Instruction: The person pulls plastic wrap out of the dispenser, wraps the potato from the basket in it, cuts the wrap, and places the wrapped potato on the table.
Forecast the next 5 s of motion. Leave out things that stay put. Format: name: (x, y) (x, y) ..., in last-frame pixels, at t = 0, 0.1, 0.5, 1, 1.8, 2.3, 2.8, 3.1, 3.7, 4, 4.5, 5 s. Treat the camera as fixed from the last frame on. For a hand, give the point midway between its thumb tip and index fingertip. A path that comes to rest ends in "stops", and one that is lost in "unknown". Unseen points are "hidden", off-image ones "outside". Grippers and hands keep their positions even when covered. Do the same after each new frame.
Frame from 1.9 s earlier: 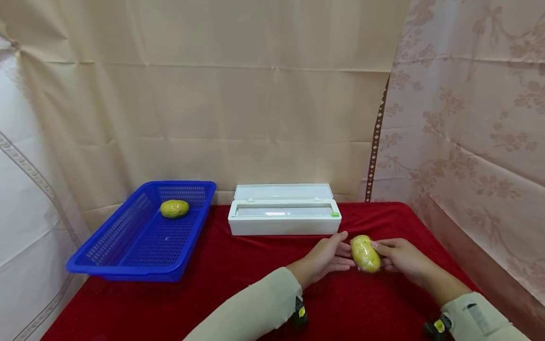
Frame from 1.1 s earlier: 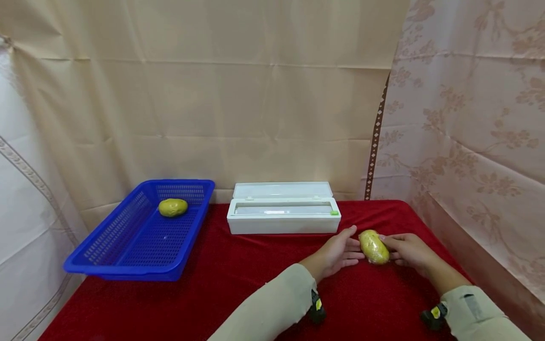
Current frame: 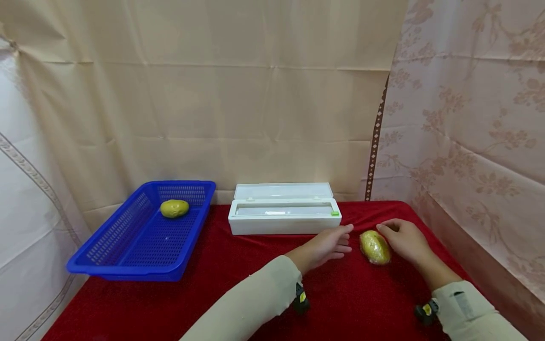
left hand: (351, 231) (348, 231) (314, 223) (256, 200) (247, 210) (247, 210) (243, 206) (242, 203) (245, 207) (244, 206) (241, 203) (239, 199)
right hand: (379, 226) (375, 225) (353, 216) (331, 204) (322, 209) (320, 213) (320, 210) (320, 206) (326, 206) (327, 204) (328, 203) (331, 200)

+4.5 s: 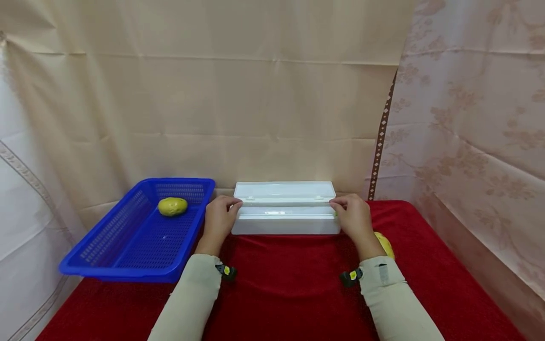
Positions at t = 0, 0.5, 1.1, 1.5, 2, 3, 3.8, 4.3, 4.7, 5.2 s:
clear plastic wrap sheet: (284, 207) (285, 204) (286, 199) (286, 197) (287, 195) (288, 193) (288, 192) (289, 191) (291, 192) (290, 204)
left hand: (241, 202) (240, 198) (237, 193) (236, 190) (233, 186) (227, 179) (220, 176) (217, 174) (217, 176) (211, 195)
right hand: (332, 203) (336, 199) (339, 194) (342, 191) (346, 187) (355, 178) (362, 176) (368, 174) (372, 176) (377, 198)

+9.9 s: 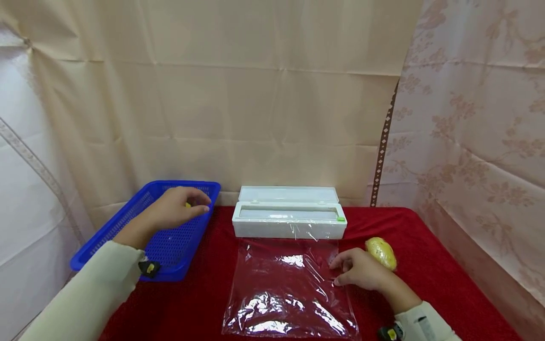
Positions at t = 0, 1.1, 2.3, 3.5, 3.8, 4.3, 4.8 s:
yellow potato: (186, 205) (183, 207) (184, 217) (185, 199) (182, 188) (190, 188) (214, 202)
left hand: (211, 207) (183, 208) (181, 218) (185, 197) (182, 186) (190, 185) (214, 200)

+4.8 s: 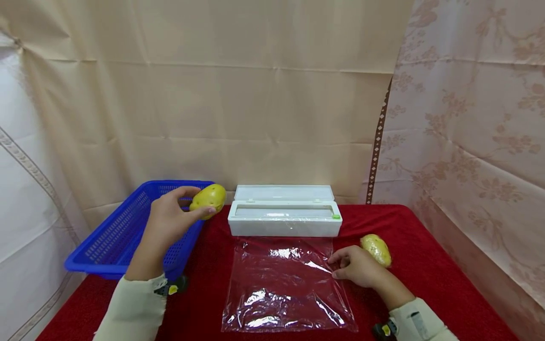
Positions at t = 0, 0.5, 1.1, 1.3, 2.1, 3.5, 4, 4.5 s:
yellow potato: (208, 201) (235, 217) (265, 243) (280, 260) (289, 280) stops
left hand: (208, 199) (235, 217) (268, 244) (282, 259) (292, 279) (268, 287) (246, 331) (245, 323)
right hand: (331, 271) (331, 270) (331, 268) (331, 269) (330, 269) (331, 292) (332, 330) (334, 328)

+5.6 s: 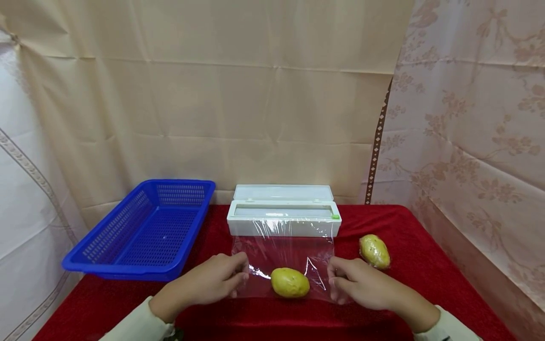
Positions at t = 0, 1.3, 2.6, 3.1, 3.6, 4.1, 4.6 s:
yellow potato: (290, 282) (290, 282) (289, 273) (288, 275) (286, 275) (287, 273) (287, 265)
clear plastic wrap sheet: (285, 263) (287, 258) (287, 259) (285, 260) (285, 259) (286, 258) (286, 251)
left hand: (248, 278) (254, 275) (271, 267) (273, 270) (279, 286) (281, 271) (281, 264)
right hand: (333, 284) (319, 275) (307, 269) (305, 265) (295, 276) (296, 273) (295, 262)

